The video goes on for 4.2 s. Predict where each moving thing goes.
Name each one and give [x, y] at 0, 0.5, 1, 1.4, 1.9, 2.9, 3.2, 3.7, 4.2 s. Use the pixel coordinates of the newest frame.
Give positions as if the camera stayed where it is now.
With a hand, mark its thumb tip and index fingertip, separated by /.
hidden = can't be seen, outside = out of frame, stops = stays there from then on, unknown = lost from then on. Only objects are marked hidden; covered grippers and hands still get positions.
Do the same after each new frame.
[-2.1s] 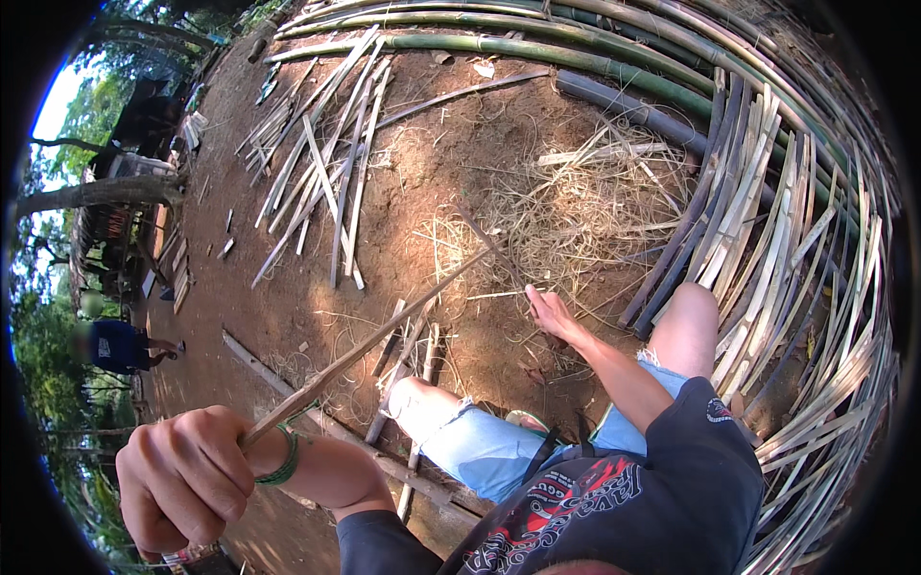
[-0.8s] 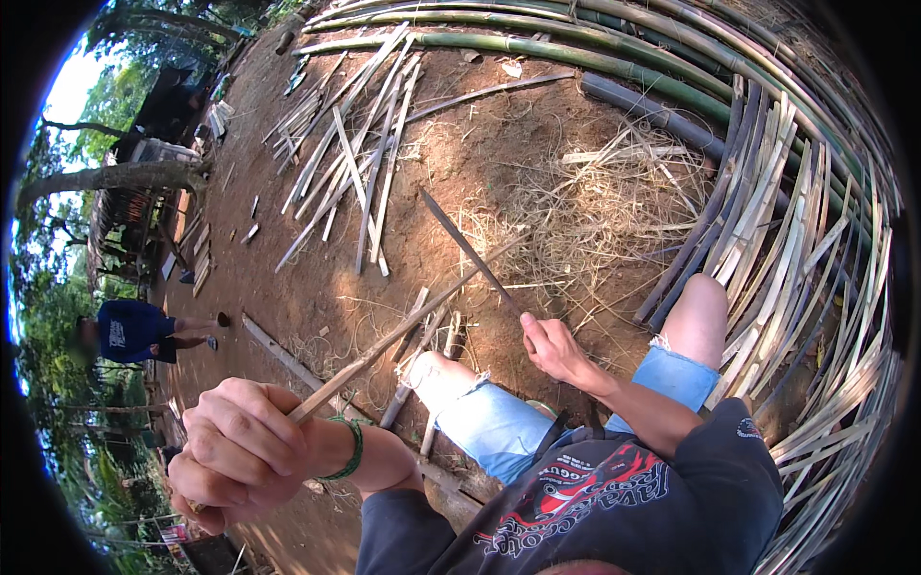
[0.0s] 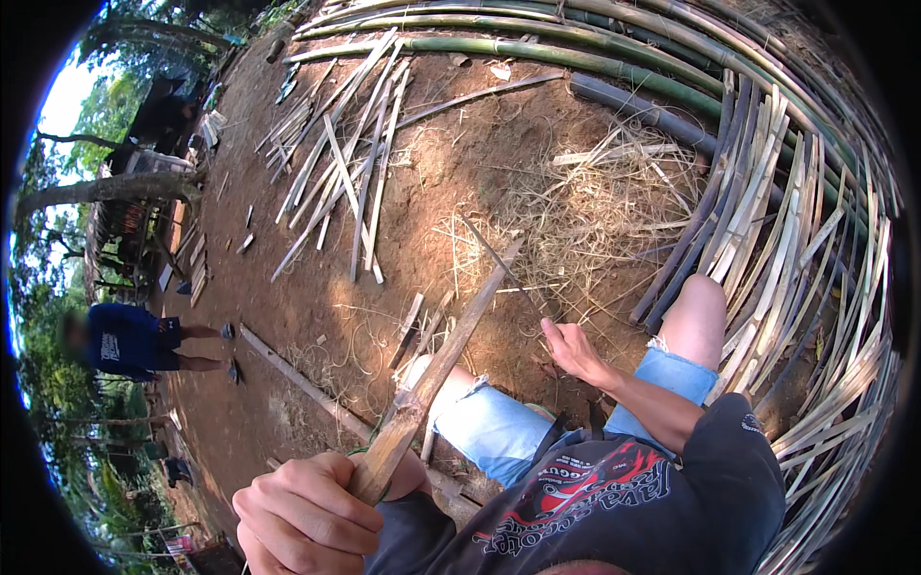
flat bamboo strip: [436, 371] [425, 359] [417, 367] [408, 377] [379, 372] [284, 411] [280, 407] [340, 409] [350, 361]
machete with dark handle: [511, 276] [471, 286] [468, 299] [477, 295] [515, 263] [544, 277] [544, 275] [546, 271] [524, 262]
left hand: outside outside outside/[298, 574] [242, 574]/[287, 566] [211, 549]/[258, 544] [183, 470]/[212, 442] [174, 452]/[204, 431] [180, 536]/[217, 507] [156, 504]/[191, 472]
right hand: [539, 327]/[549, 357] [524, 340]/[532, 365] [522, 332]/[534, 350] [525, 322]/[540, 336] [540, 292]/[549, 318] [558, 307]/[560, 321] [559, 300]/[563, 318] [559, 294]/[572, 316] [538, 290]/[547, 308]

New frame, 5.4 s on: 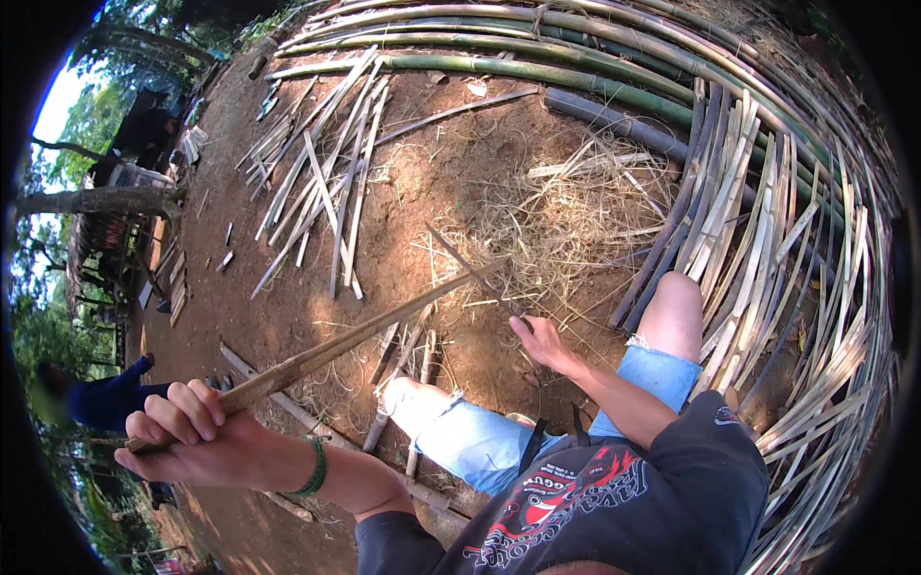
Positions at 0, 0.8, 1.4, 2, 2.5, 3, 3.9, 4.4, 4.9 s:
flat bamboo strip: [319, 354] [329, 357] [302, 332] [339, 344] [354, 353] [359, 357] [299, 395] [289, 432] [287, 439]
machete with dark handle: [478, 276] [500, 282] [536, 283] [463, 282] [510, 270] [503, 276] [539, 270] [489, 278] [535, 266]
left hand: [120, 454]/[162, 435] [122, 462]/[172, 457] [103, 392]/[138, 379] [112, 439]/[167, 453] [139, 483]/[190, 471] [156, 492]/[196, 474] [155, 505]/[213, 483] [188, 536]/[234, 500] [190, 547]/[237, 503]
right hand: [517, 319]/[527, 331] [530, 312]/[539, 327] [549, 304]/[554, 327] [502, 329]/[511, 344] [526, 306]/[538, 325] [534, 306]/[549, 322] [561, 292]/[576, 303] [539, 298]/[557, 298] [573, 294]/[586, 292]

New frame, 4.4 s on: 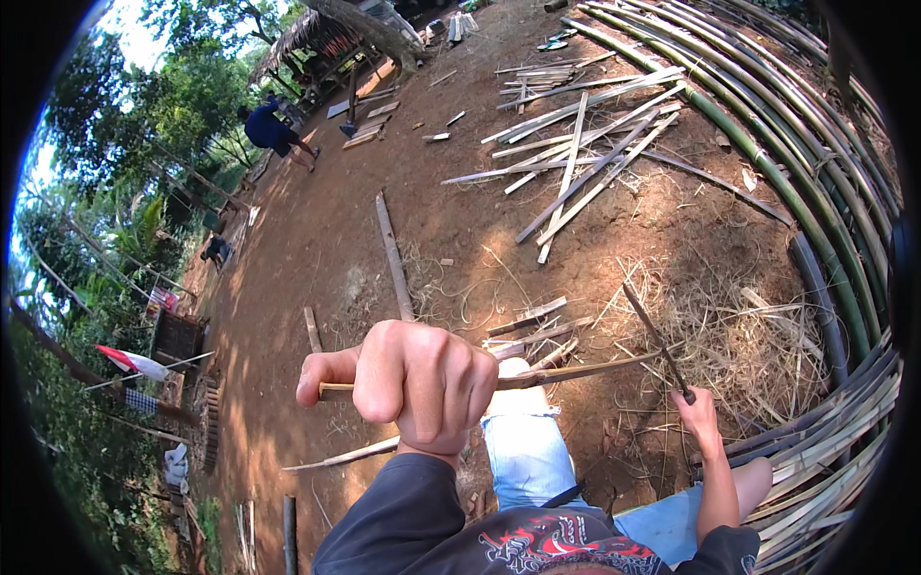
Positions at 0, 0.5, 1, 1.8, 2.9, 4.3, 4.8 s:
flat bamboo strip: [532, 378] [539, 389] [561, 362] [756, 264] [607, 255] [660, 292] [654, 293]
machete with dark handle: [659, 342] [689, 361] [693, 297] [746, 313] [765, 337] [678, 368] [667, 352]
left hand: [292, 388]/[381, 383] [286, 403]/[389, 392] [323, 271]/[437, 322] [719, 27]/[758, 55] [467, 208]/[497, 213] [588, 211]/[623, 238] [583, 210]/[617, 235]
right hand: [678, 392]/[687, 403] [693, 409]/[701, 416] [679, 362]/[686, 376] [725, 313]/[729, 301] [758, 340]/[742, 351] [670, 402]/[654, 428] [664, 404]/[649, 427]

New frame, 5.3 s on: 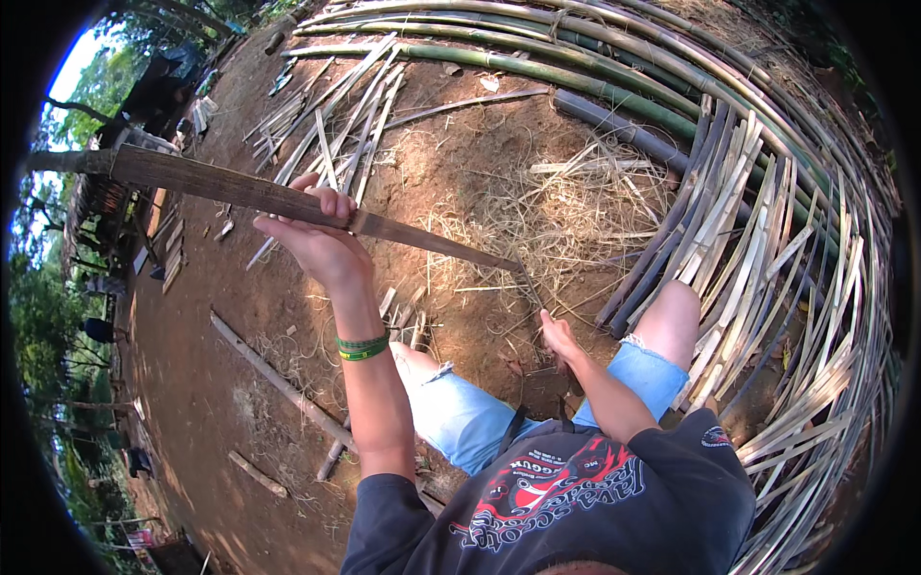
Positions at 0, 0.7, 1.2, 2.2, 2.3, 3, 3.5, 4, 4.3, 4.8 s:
flat bamboo strip: [370, 224] [383, 223] [377, 231] [374, 211] [358, 238] [355, 237] [333, 245] [333, 225] [352, 206] [365, 205]
machete with dark handle: [530, 292] [405, 238] [455, 239] [542, 274] [528, 284] [535, 289] [533, 287] [504, 283] [479, 251] [513, 282]
left hand: [257, 220]/[312, 181] [301, 201]/[321, 195] [306, 211]/[334, 204] [309, 194]/[335, 192] [307, 201]/[333, 197] [287, 207]/[311, 205] [251, 197]/[292, 182] [222, 199]/[271, 201] [228, 190]/[278, 195] [235, 181]/[287, 185]
right hand: [544, 308]/[550, 333] [464, 311]/[470, 337] [496, 300]/[501, 329] [543, 300]/[550, 326] [544, 299]/[550, 326] [541, 313]/[545, 330] [547, 307]/[550, 329] [518, 300]/[523, 321] [508, 299]/[508, 322] [525, 305]/[528, 323]

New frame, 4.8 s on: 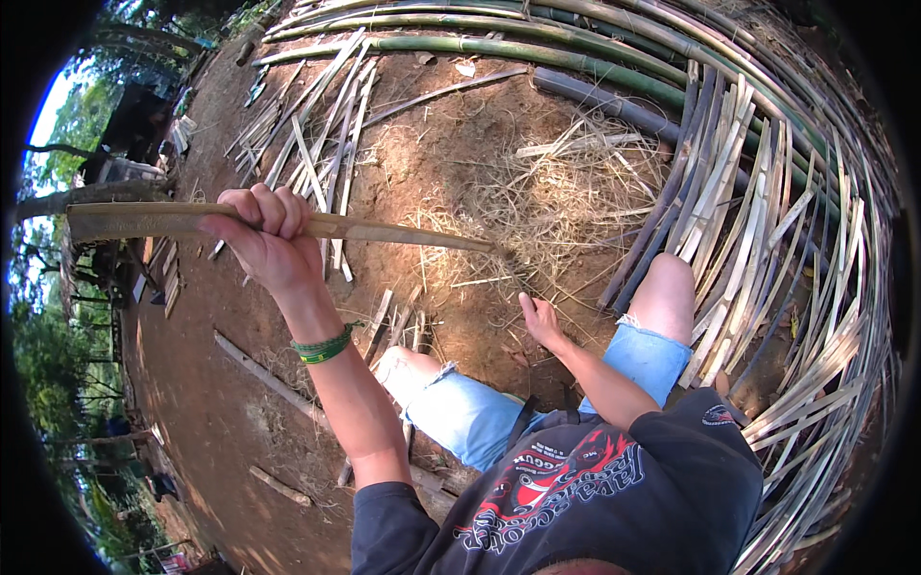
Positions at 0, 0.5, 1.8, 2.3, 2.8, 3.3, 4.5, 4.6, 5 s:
flat bamboo strip: [338, 227] [344, 239] [309, 226] [311, 252] [277, 236] [307, 213] [361, 217] [364, 214] [396, 180]
machete with dark handle: [511, 273] [423, 235] [523, 283] [527, 277] [523, 280] [525, 278] [403, 151] [406, 149] [404, 160]
left hand: [198, 225]/[254, 217] [208, 220]/[262, 222] [257, 189]/[308, 191] [204, 228]/[222, 157] [196, 220]/[218, 197] [209, 189]/[234, 175] [149, 145]/[171, 140] [154, 131]/[175, 131] [191, 128]/[174, 134]
right hand: [525, 296]/[530, 313] [462, 300]/[469, 318] [540, 306]/[544, 331] [542, 302]/[548, 327] [541, 303]/[546, 327] [543, 303]/[547, 327] [411, 239]/[430, 220] [414, 237]/[433, 226] [413, 237]/[435, 234]

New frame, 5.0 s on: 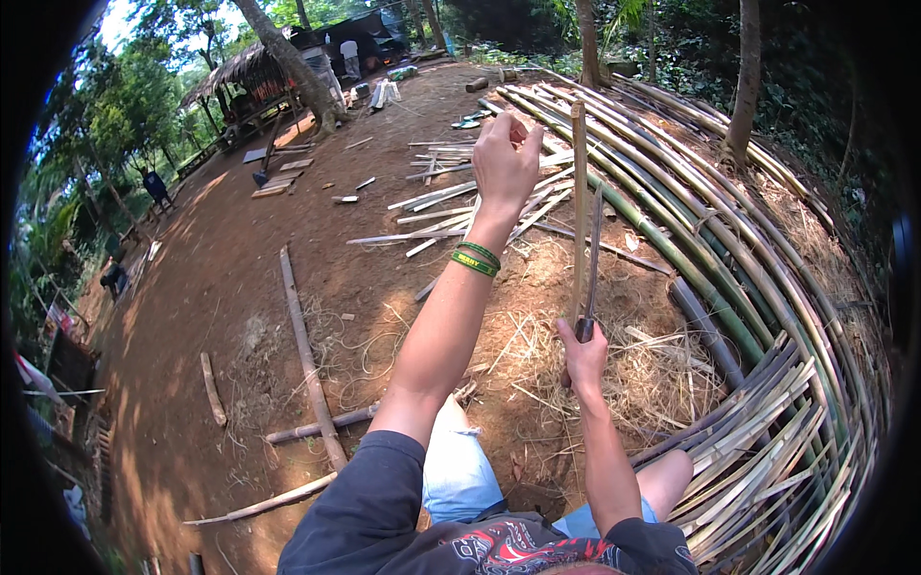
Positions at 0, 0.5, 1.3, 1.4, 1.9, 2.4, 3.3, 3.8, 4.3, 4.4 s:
flat bamboo strip: [578, 280] [573, 276] [582, 273] [582, 264] [567, 260] [569, 271] [564, 300] [546, 297] [536, 306] [517, 311]
machete with dark handle: [593, 273] [593, 270] [603, 272] [606, 273] [599, 283] [541, 308] [551, 378] [567, 416] stops
left hand: [531, 134]/[517, 122] [552, 151]/[599, 168] [572, 192]/[578, 210] [557, 173]/[578, 177] [531, 140]/[573, 165] [486, 138]/[532, 150] [450, 173]/[499, 183] [424, 178]/[475, 182] [402, 194]/[455, 211] [390, 197]/[419, 241]
right hand: [561, 322]/[570, 332] [560, 316]/[568, 327] [567, 318]/[575, 327] [568, 317]/[576, 326] [585, 336]/[577, 346] [550, 384]/[537, 401] [549, 428]/[540, 443] [555, 438]/[546, 453] [565, 442]/[551, 463] [564, 438]/[552, 458]

